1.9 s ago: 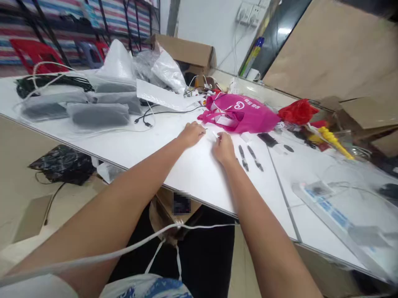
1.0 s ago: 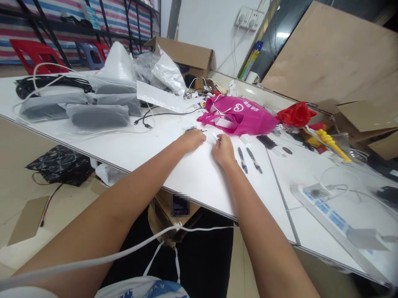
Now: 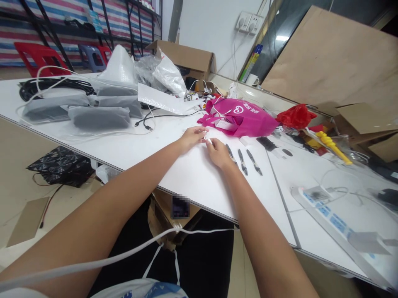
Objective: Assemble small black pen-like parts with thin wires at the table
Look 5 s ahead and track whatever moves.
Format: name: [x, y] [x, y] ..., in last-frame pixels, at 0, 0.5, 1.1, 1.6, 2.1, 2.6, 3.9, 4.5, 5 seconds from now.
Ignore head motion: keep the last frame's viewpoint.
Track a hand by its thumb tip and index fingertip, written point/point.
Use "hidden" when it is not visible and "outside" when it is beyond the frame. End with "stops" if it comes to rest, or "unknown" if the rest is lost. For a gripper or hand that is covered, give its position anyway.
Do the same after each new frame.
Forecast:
white and black pen-like part: [207, 138] [207, 138] [208, 139] [209, 138] [211, 138] [214, 136] hidden hidden [233, 139]
left hand: [207, 134]/[208, 132] [210, 132]/[208, 128] [212, 133]/[210, 129] [213, 133]/[210, 129] [215, 135]/[212, 131] [213, 135]/[214, 133] [205, 133]/[195, 133] [188, 127]/[188, 126] [195, 136]/[201, 134]

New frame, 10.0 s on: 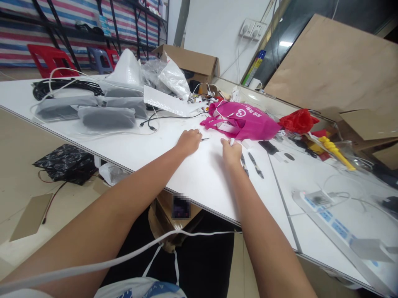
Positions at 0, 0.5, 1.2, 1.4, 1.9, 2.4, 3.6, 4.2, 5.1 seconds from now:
white and black pen-like part: [232, 142] [231, 141] [231, 142] [231, 142] [231, 141] hidden [212, 145] stops
thin black blade piece: [205, 139] [204, 139] [205, 139] [205, 139] [205, 139] [210, 133] [206, 120] [215, 131] [212, 134]
left hand: [201, 139]/[199, 141] [200, 139]/[199, 140] [201, 139]/[199, 140] [201, 139]/[199, 140] [200, 139]/[200, 141] [205, 134]/[206, 136] [210, 127]/[208, 128] [216, 136]/[215, 137] [216, 130]/[213, 133]

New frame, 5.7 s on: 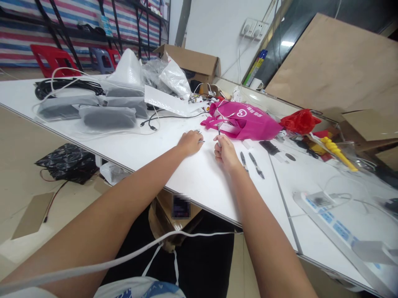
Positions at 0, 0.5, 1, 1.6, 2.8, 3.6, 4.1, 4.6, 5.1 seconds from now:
white and black pen-like part: [220, 142] [222, 141] [223, 141] [222, 141] [210, 145] [211, 145] [211, 142] stops
thin black blade piece: [219, 131] [221, 131] [223, 130] [222, 130] [206, 137] hidden hidden hidden hidden
small gray blade piece: [202, 142] [200, 143] [203, 143] hidden [202, 130] [208, 134] [210, 136] hidden hidden
left hand: [203, 142]/[203, 143] [208, 128]/[193, 133] [205, 145]/[205, 143] [205, 142]/[210, 142] [202, 125]/[200, 123] [212, 131]/[208, 131] [213, 129]/[208, 133] [213, 130]/[211, 135] [213, 132]/[210, 132]
right hand: [217, 136]/[216, 141] [219, 136]/[218, 141] [221, 136]/[220, 140] [220, 136]/[219, 140] [208, 146]/[208, 148] [210, 142]/[210, 147] stops

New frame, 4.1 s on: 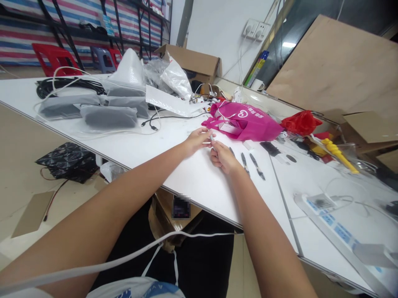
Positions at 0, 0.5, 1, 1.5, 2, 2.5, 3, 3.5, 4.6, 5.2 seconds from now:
white and black pen-like part: [212, 142] [212, 142] [212, 141] [212, 142] [212, 142] [211, 142] [212, 142] [212, 141] [212, 141] [219, 138]
left hand: [214, 130]/[209, 134] [214, 131]/[213, 136] [214, 133]/[212, 132] [214, 134]/[210, 132] [214, 133]/[209, 131] [214, 133]/[210, 132] [214, 134]/[210, 130] [215, 133]/[209, 131] [215, 132]/[212, 138] [202, 138]/[197, 137]

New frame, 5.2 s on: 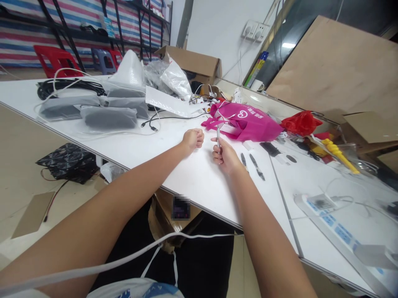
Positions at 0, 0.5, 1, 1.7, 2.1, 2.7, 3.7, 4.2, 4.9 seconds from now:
white and black pen-like part: [218, 138] [218, 138] [218, 139] [217, 139] [217, 140] [220, 139] [221, 141] [220, 136] [239, 148]
left hand: [202, 139]/[196, 137] [205, 142]/[200, 140] [203, 143]/[205, 139] [203, 144]/[201, 143] [204, 143]/[201, 143] [210, 141]/[211, 142] [219, 149]/[216, 155] [218, 149]/[214, 154] [213, 143]/[213, 145]
right hand: [216, 137]/[214, 140] [215, 138]/[214, 141] [215, 138]/[213, 141] [215, 139]/[212, 142] [215, 139]/[212, 142] [217, 137]/[215, 140] [220, 135]/[219, 135] [217, 139]/[218, 138] [237, 149]/[238, 148]

